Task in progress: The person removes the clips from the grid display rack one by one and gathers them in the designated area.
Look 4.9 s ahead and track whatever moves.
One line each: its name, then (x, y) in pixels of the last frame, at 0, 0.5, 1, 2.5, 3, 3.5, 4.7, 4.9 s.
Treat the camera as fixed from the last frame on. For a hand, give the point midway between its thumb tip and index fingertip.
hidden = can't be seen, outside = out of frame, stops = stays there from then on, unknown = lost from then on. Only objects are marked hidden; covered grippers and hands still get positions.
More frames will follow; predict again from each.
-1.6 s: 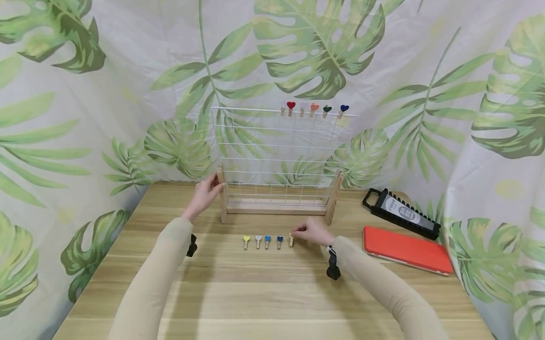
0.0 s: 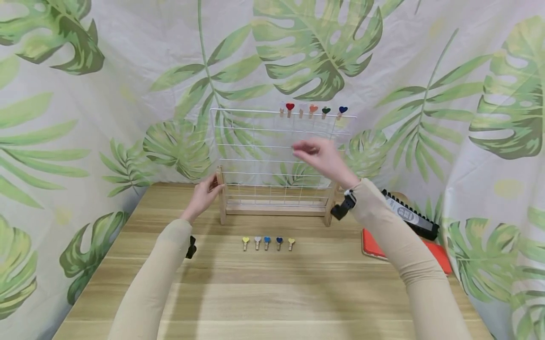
white heart clip: (282, 112) (282, 112) (282, 111) (283, 111) (291, 151) (300, 199) (302, 243) (302, 243)
right hand: (282, 152) (277, 101) (270, 105) (273, 105) (281, 147) (288, 193) (291, 237) (291, 237)

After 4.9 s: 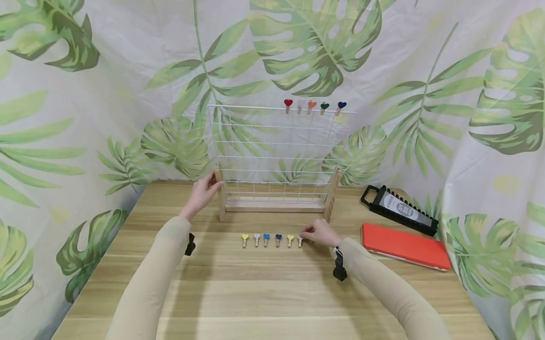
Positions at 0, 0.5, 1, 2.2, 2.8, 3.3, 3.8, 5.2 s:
red heart clip: (288, 105) (288, 105) (288, 105) (287, 105) (288, 106) (287, 105) (291, 97) (314, 228)
right hand: (290, 234) (292, 227) (293, 175) (275, 102) (276, 103) (276, 101) (281, 94) (302, 224)

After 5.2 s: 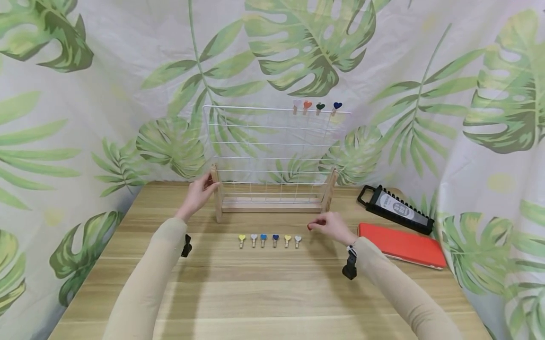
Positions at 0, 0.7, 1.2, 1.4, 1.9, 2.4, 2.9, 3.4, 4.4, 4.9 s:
red heart clip: (310, 229) (308, 241) stops
pale pinkish-white heart clip: (295, 108) (295, 108) (295, 108) (295, 108) (295, 108) (295, 108) (296, 107) (296, 107) (293, 111) (285, 156)
right hand: (298, 224) (296, 236) (297, 234) (298, 227) (304, 157) (295, 98) (285, 102) (285, 102) (285, 106) (275, 152)

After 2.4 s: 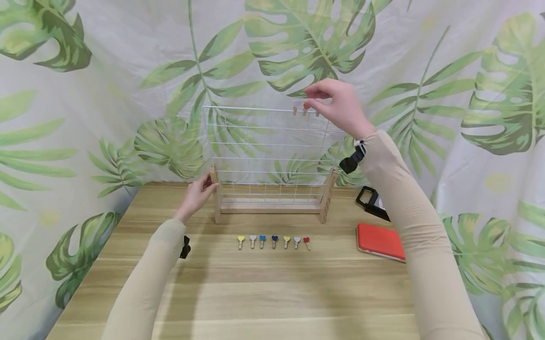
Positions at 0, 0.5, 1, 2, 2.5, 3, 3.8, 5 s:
pale pinkish-white heart clip: (295, 109) (295, 108) (295, 108) (293, 112) (284, 156) (273, 207) (251, 258) (244, 260)
right hand: (294, 99) (285, 102) (285, 103) (284, 107) (275, 153) (263, 203) (241, 252) (237, 252)

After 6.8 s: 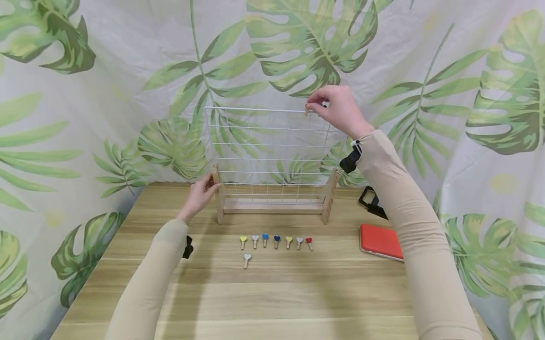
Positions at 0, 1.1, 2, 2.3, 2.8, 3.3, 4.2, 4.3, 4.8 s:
orange heart clip: (307, 110) (311, 110) (287, 194) (278, 228) (267, 252) (261, 260) stops
right hand: (297, 106) (302, 106) (278, 192) (267, 224) (255, 247) (250, 254) (264, 226) (269, 211) (304, 126)

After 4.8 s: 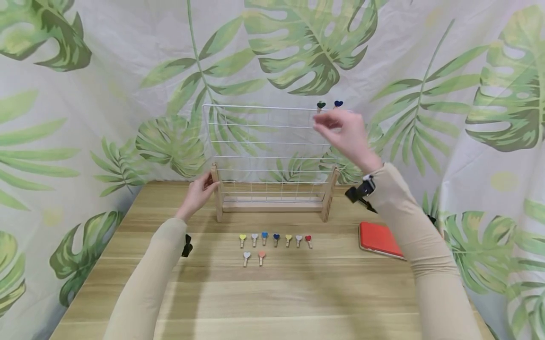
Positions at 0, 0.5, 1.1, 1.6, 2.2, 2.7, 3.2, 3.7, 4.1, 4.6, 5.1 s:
green heart clip: (320, 106) (320, 106) (320, 107) (321, 102) (314, 115) (302, 162) (287, 215) (278, 252) stops
right hand: (303, 124) (310, 103) (310, 104) (310, 99) (306, 113) (292, 160) (277, 212) (267, 246) (265, 250) (266, 250) (269, 244)

